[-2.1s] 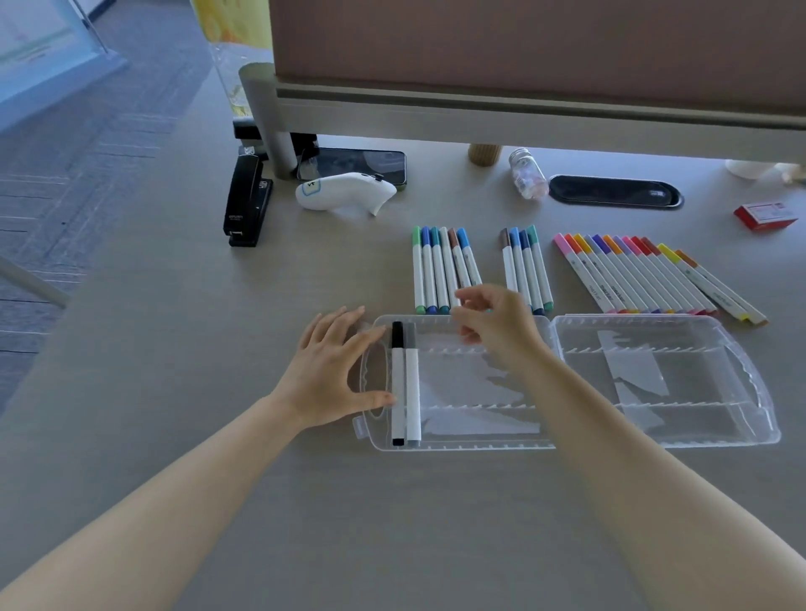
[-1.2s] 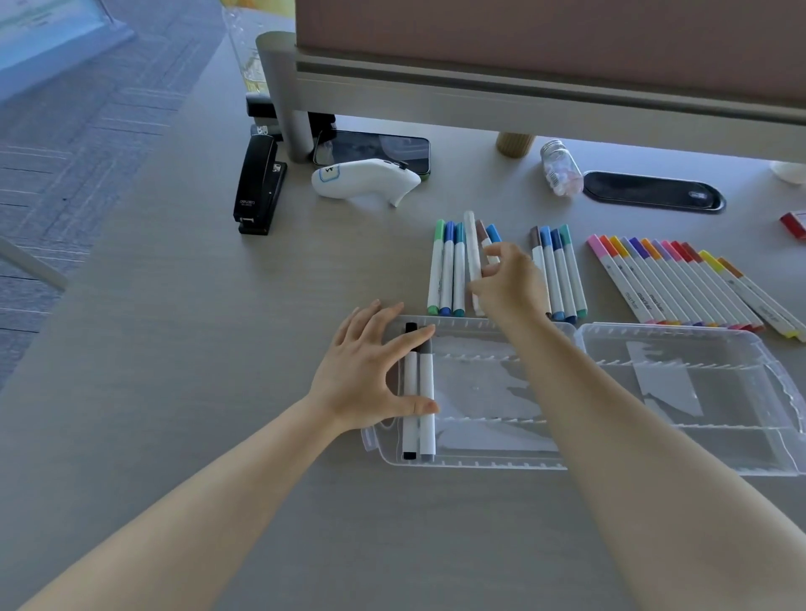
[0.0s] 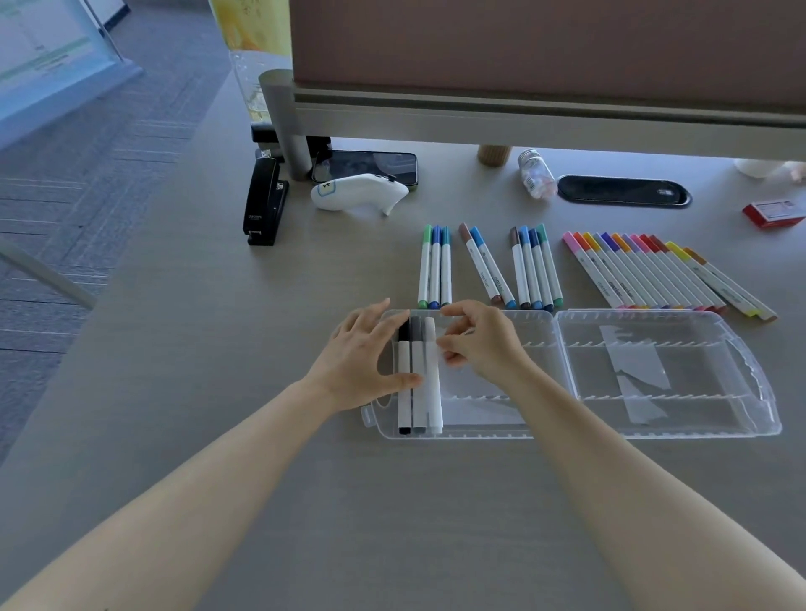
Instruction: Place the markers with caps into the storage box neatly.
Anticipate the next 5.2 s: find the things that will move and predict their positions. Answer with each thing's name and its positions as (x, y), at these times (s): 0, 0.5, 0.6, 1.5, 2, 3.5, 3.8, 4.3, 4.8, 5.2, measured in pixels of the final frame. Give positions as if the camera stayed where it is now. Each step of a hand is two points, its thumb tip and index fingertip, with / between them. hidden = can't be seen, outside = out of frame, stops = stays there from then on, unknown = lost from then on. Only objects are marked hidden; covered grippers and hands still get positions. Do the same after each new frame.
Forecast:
dark brown marker: (519, 267) (519, 267) (519, 267) (512, 252) (488, 327) (455, 380) stops
light brown marker: (480, 262) (480, 262) (480, 262) (480, 262) (480, 262) (480, 262) (480, 262) (465, 257) (513, 288) (484, 372)
left hand: (420, 375)/(409, 305) (444, 393)/(432, 311) (442, 392)/(432, 311) (445, 398)/(432, 311) (437, 375)/(419, 310) (468, 403)/(449, 315) (459, 398)/(449, 317) stops
right hand: (436, 337)/(438, 309) (491, 281)/(500, 254) (496, 276)/(505, 265) (522, 255)/(534, 227) (475, 319)/(471, 317) (493, 293)/(501, 272) (460, 279)/(467, 247) (490, 265)/(479, 250) (503, 265)/(502, 265) (471, 334)/(472, 330)

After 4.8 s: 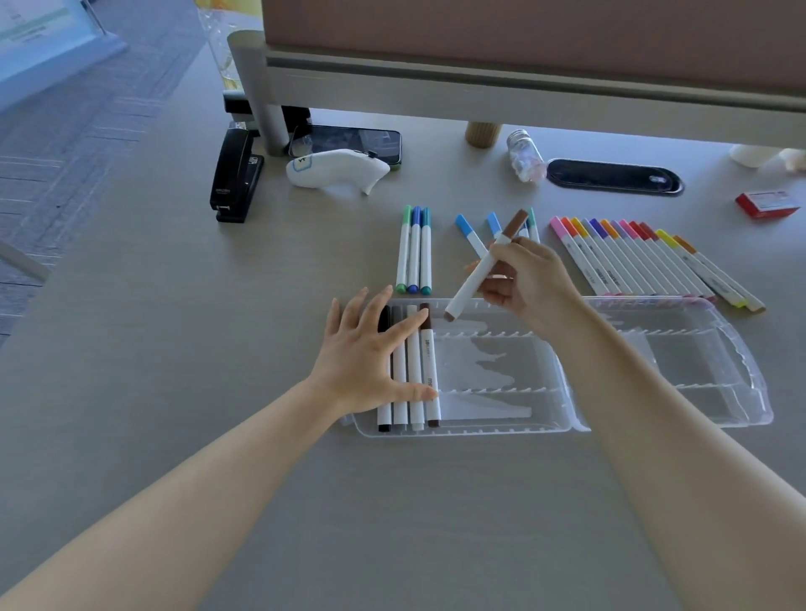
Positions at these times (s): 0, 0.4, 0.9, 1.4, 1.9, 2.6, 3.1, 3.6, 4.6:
clear plastic storage box: (560, 364) (557, 365) (557, 365) (558, 364) (559, 366) (558, 365) (548, 372) (534, 374) (482, 366)
light brown marker: (486, 265) (457, 358) (440, 369) stops
navy blue marker: (526, 247) (526, 247) (526, 247) (526, 247) (515, 229) (530, 214) (491, 349) (444, 376) (362, 365)
left hand: (433, 389)/(426, 302) (429, 386)/(423, 298) (432, 380)/(420, 297) (453, 384)/(445, 300) (454, 385)/(445, 299) (457, 387)/(445, 301) (427, 398)/(405, 310) (388, 416)/(381, 330) (395, 380)/(391, 295)
right hand: (484, 246)/(482, 246) (449, 319)/(450, 315) (456, 307)/(459, 308) (505, 262)/(514, 242) (504, 251)/(507, 258) (520, 220)/(549, 183) (473, 314)/(468, 313) (433, 336)/(437, 339) (426, 258)/(431, 242)

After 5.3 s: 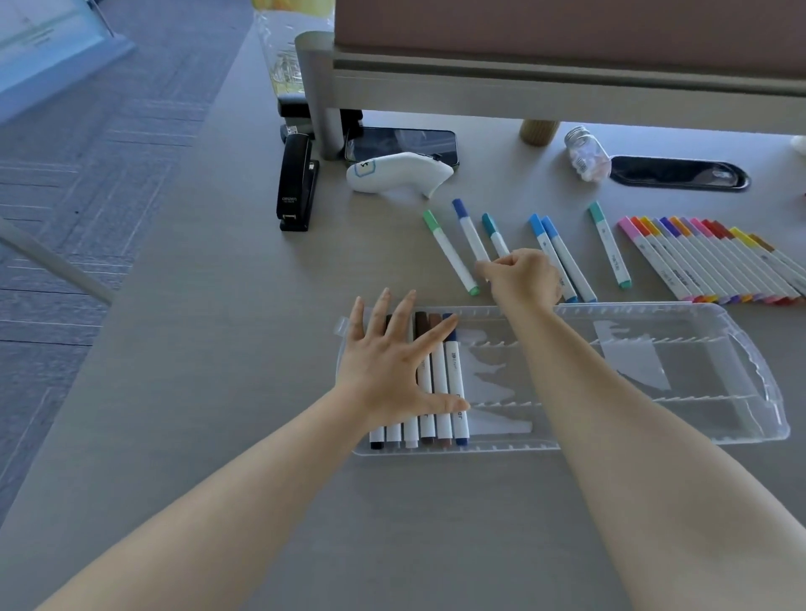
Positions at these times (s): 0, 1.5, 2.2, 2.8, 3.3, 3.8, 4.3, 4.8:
royal blue marker: (472, 236) (483, 383) stops
bright blue marker: (548, 247) (548, 247) (530, 248) (532, 309) (493, 378) stops
light blue marker: (569, 259) (569, 259) (569, 259) (569, 259) (569, 259) (569, 259) (544, 244) (562, 273)
left hand: (466, 394)/(457, 304) (488, 384)/(475, 301) (483, 387)/(480, 306) (470, 376)/(457, 298) (444, 380)/(425, 304) (494, 388)/(485, 303) stops
right hand: (477, 258)/(483, 275) (555, 283)/(553, 273) (543, 260)/(551, 272) (506, 332)/(517, 328) (474, 385)/(482, 391) (549, 282)/(572, 251) (531, 254)/(562, 260) (549, 267)/(547, 286)

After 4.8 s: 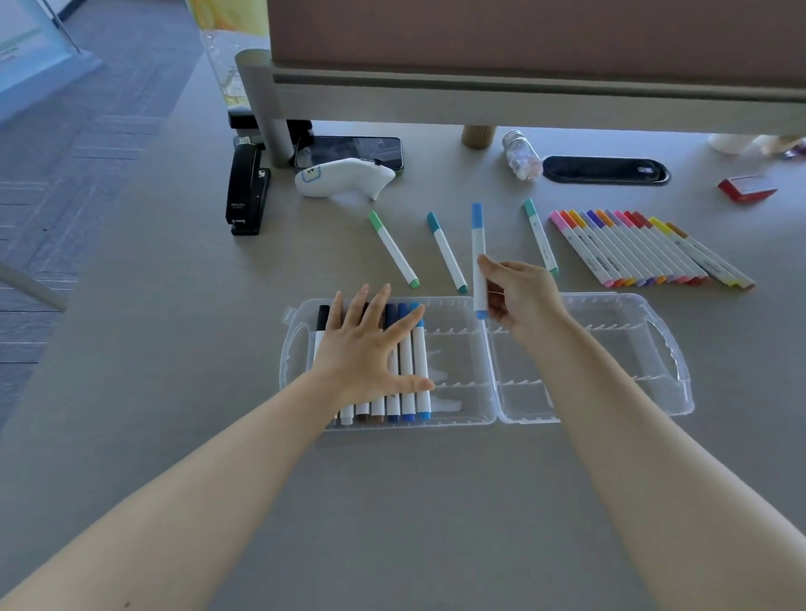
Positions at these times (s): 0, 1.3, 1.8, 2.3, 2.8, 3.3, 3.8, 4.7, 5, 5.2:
clear plastic storage box: (490, 359) (489, 360) (488, 360) (489, 360) (491, 359) (472, 361) (470, 363) (489, 363) stops
light blue marker: (479, 261) (433, 370) (426, 361) stops
dark teal marker: (447, 253) (447, 253) (447, 253) (447, 253) (434, 242) (467, 289) (431, 364) (397, 368) stops
mint green marker: (540, 236) (540, 236) (540, 236) (540, 236) (540, 236) (540, 236) (540, 236) (532, 217) (504, 220) (509, 230)
left hand: (431, 375)/(422, 297) (399, 367)/(381, 300) (409, 359)/(395, 296) (447, 378)/(438, 297) (449, 379)/(439, 297) (426, 373)/(402, 288) (386, 370)/(363, 302) (469, 378)/(453, 290) (464, 374)/(454, 292) (462, 374)/(452, 292)
right hand: (474, 257)/(472, 274) (429, 355)/(435, 365) (449, 345)/(453, 353) (458, 260)/(482, 236) (436, 252)/(455, 252) (454, 290)/(454, 305) (422, 358)/(431, 369) (500, 238)/(522, 226) (508, 236)/(507, 226) (499, 230)/(518, 213)

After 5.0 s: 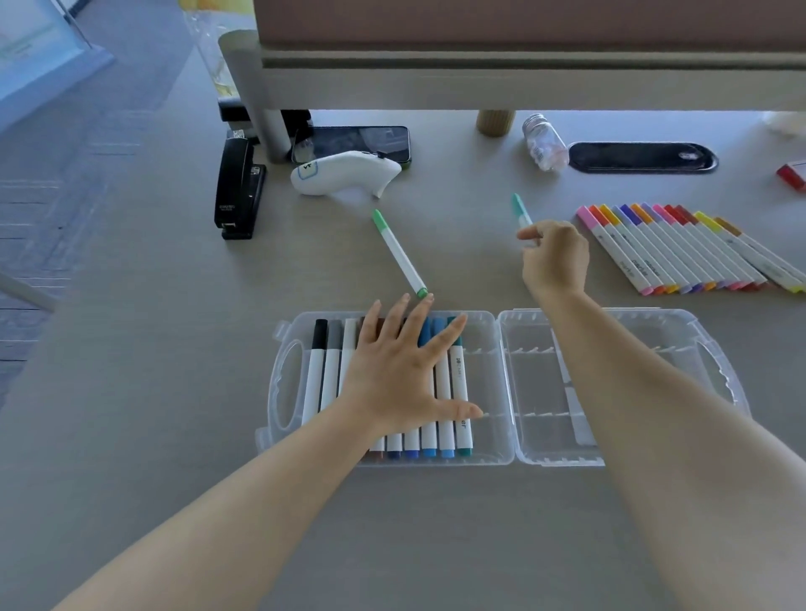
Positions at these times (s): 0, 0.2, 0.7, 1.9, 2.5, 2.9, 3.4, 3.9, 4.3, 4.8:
clear plastic storage box: (506, 387) (504, 387) (465, 395) (426, 391) (442, 388) (454, 387) (454, 388) (512, 379) (612, 368) (635, 365)
mint green marker: (524, 219) (529, 230) (460, 347) (490, 371) stops
light green marker: (401, 253) (401, 253) (401, 253) (390, 242) (442, 273) (454, 360) (443, 389) (600, 365) stops
red marker: (709, 247) (709, 247) (709, 247) (709, 247) (709, 247) (709, 247) (709, 247) (709, 247) (709, 247) (704, 227)
left hand: (477, 398)/(466, 303) (475, 399)/(464, 303) (420, 408)/(393, 307) (413, 413)/(398, 318) (429, 409)/(419, 313) (405, 383)/(379, 301) (421, 388)/(402, 306) (516, 400)/(507, 304) (622, 391)/(608, 293) (657, 388)/(614, 294)
right hand: (528, 237)/(527, 225) (519, 231)/(540, 211) (455, 327)/(456, 330) (380, 264)/(422, 250) (440, 277)/(436, 287) (445, 361)/(443, 369) (454, 376)/(467, 394) (611, 273)/(628, 255) (716, 245)/(706, 229) (677, 240)/(690, 231)

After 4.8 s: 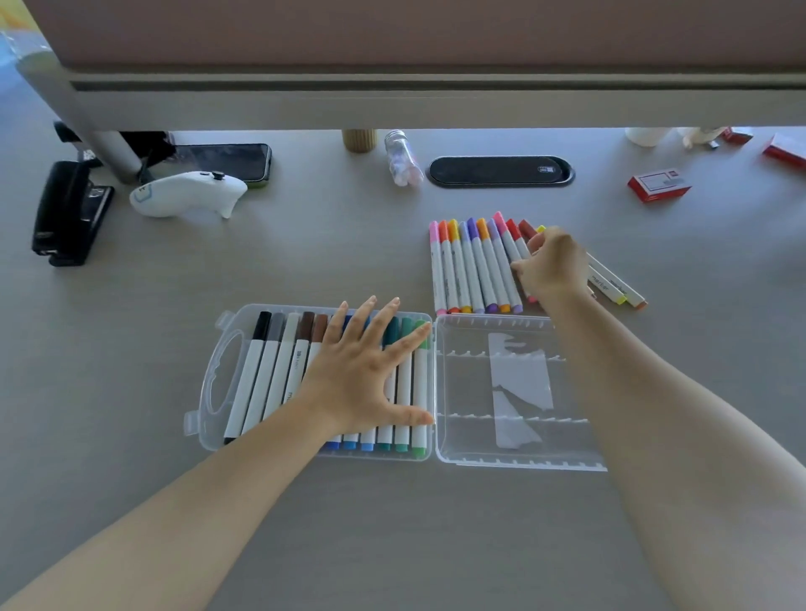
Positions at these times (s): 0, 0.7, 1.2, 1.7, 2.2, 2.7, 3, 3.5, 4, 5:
clear plastic storage box: (432, 387) (429, 390) (391, 388) (395, 385) (378, 380) (350, 377) (355, 378) (351, 377) (358, 378) (382, 384)
red marker: (520, 244) (491, 295) (403, 391) (374, 385) stops
orange-red marker: (450, 266) (450, 266) (450, 266) (450, 266) (450, 266) (423, 251) (419, 231) (390, 346) (386, 381) (413, 386)
left hand: (435, 412)/(430, 313) (426, 418)/(424, 311) (390, 421)/(382, 304) (418, 393)/(418, 305) (414, 400)/(405, 298) (373, 396)/(378, 298) (381, 398)/(383, 299) (362, 375)/(351, 293) (366, 378)/(357, 305) (425, 395)/(421, 303)
right hand: (516, 255)/(532, 245) (486, 277)/(484, 274) (401, 358)/(406, 364) (450, 305)/(455, 310) (476, 264)/(477, 263) (424, 274)/(449, 282) (434, 244)/(436, 272) (391, 362)/(395, 373) (383, 381)/(403, 390) (525, 257)/(543, 236)

